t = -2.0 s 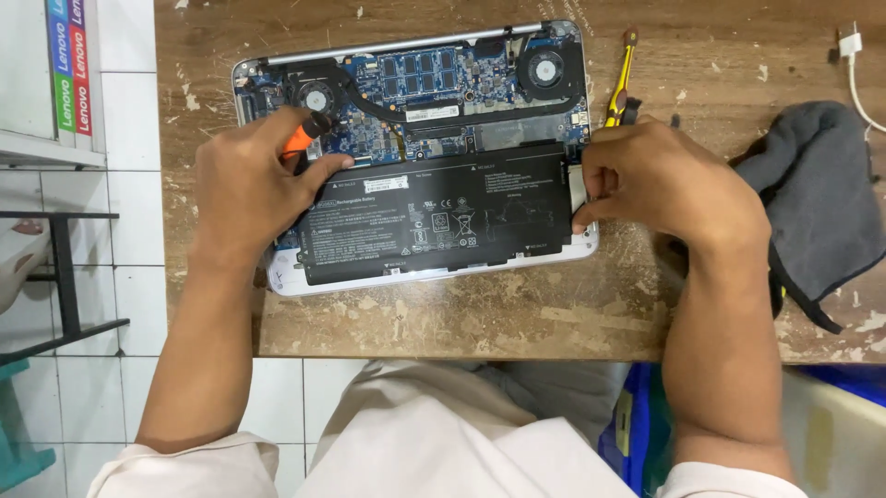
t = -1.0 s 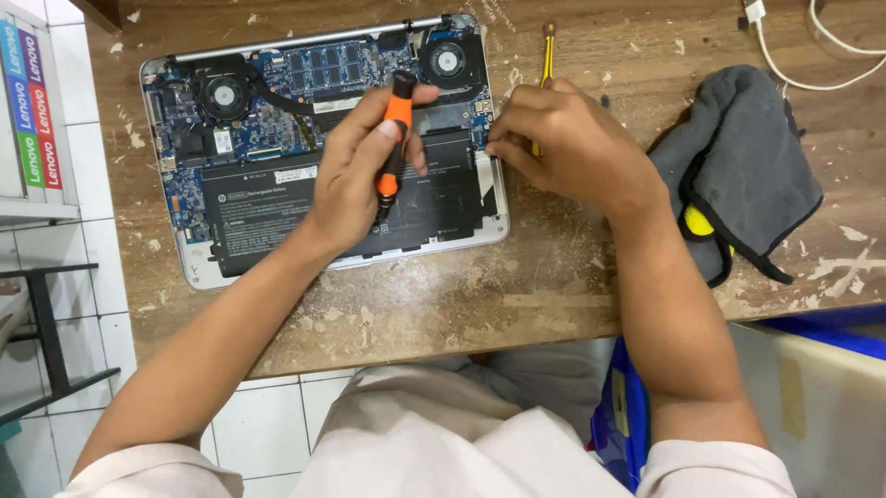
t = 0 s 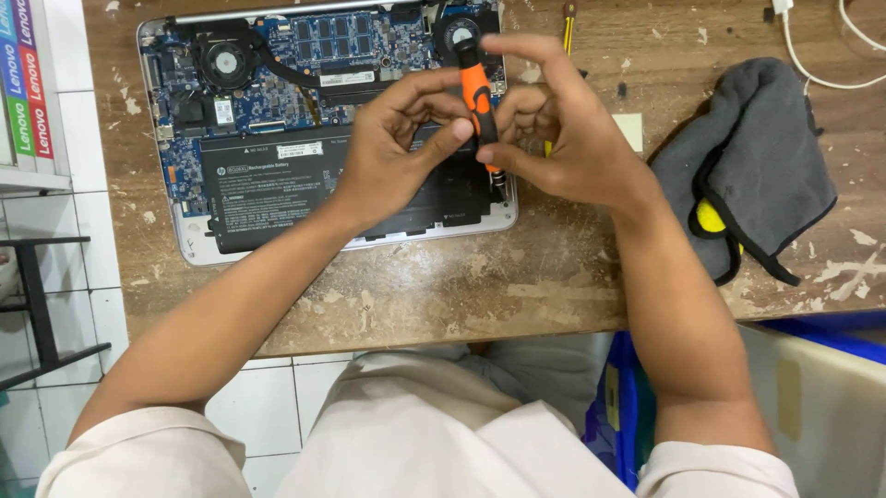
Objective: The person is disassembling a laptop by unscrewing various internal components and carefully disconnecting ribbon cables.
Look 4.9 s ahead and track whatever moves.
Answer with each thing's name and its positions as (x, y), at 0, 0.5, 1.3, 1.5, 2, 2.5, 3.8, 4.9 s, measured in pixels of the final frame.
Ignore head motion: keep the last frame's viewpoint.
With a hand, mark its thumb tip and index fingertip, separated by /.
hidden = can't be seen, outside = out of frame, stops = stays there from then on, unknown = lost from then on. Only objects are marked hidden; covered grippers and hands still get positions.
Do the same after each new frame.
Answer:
orange and black screwdriver: (480, 111) (533, 59) (515, 85) (513, 86) (508, 104) (500, 110) (510, 107) (503, 104)
left hand: (470, 126)/(467, 77) (486, 185)/(488, 117) (486, 193)/(474, 119) (485, 193)/(476, 127) (486, 192)/(473, 131) (488, 192)/(477, 135) (495, 190)/(472, 130) (495, 174)/(479, 116)
right hand: (478, 157)/(486, 49) (500, 97)/outside (486, 120)/(525, 40) (486, 124)/(522, 42) (482, 134)/(522, 70) (479, 137)/(499, 82) (499, 138)/(518, 76) (506, 125)/(508, 64)

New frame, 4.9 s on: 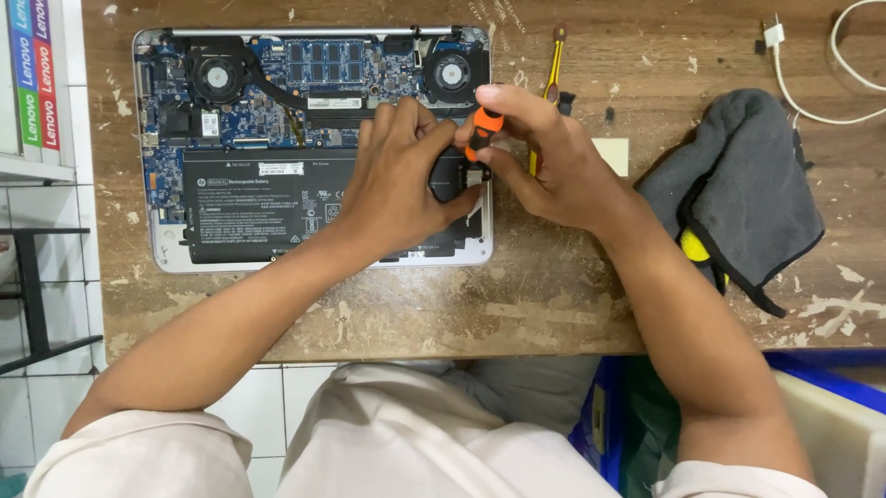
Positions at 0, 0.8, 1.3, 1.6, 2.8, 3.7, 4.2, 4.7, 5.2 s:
orange and black screwdriver: (482, 131) (483, 137) (484, 137) (481, 143) (482, 137) (486, 135) (489, 132) (484, 116) (451, 166)
left hand: (479, 195)/(465, 139) (481, 193)/(461, 150) (479, 194)/(464, 156) (472, 196)/(459, 166) (471, 193)/(458, 164) (477, 193)/(460, 154) (479, 195)/(465, 150) (457, 184)/(465, 110) (447, 163)/(433, 153)
right hand: (487, 151)/(485, 95) (475, 164)/(484, 108) (464, 162)/(487, 110) (466, 169)/(471, 102) (482, 159)/(486, 99) (469, 171)/(491, 103) (487, 154)/(495, 100) (481, 151)/(520, 76) (480, 184)/(479, 156)

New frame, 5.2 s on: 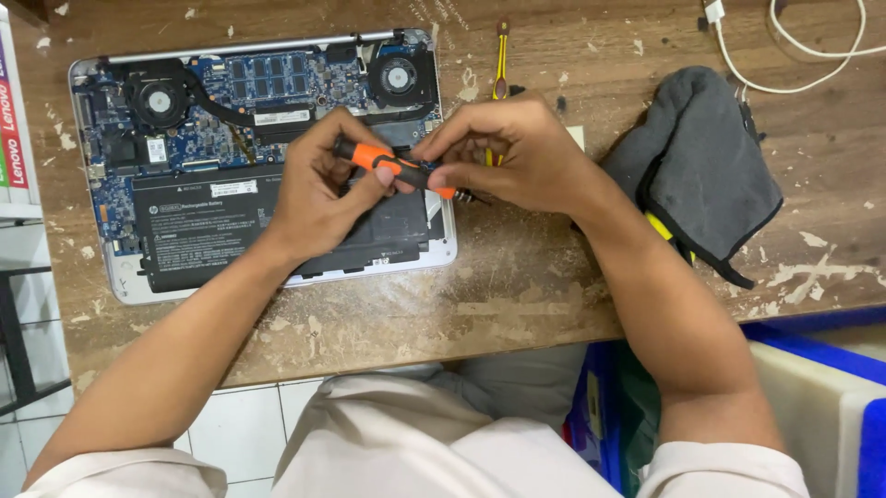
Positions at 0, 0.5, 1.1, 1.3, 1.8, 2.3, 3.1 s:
orange and black screwdriver: (401, 169) (379, 163) (376, 167) (376, 169) (374, 162) (377, 154) (386, 212)
tiny black screw: hidden (480, 166) (528, 147) (542, 141) stops
left hand: (396, 166)/(383, 157) (360, 162)/(346, 159) (366, 162)/(346, 163) (360, 163)/(350, 161) (363, 161)/(353, 155) (373, 148)/(376, 143) (272, 287)/(139, 212)
right hand: (431, 184)/(427, 156) (481, 187)/(476, 170) (519, 139)/(523, 140) (572, 136)/(559, 138) (574, 139)/(556, 142) (424, 195)/(416, 159) (359, 244)/(362, 237)

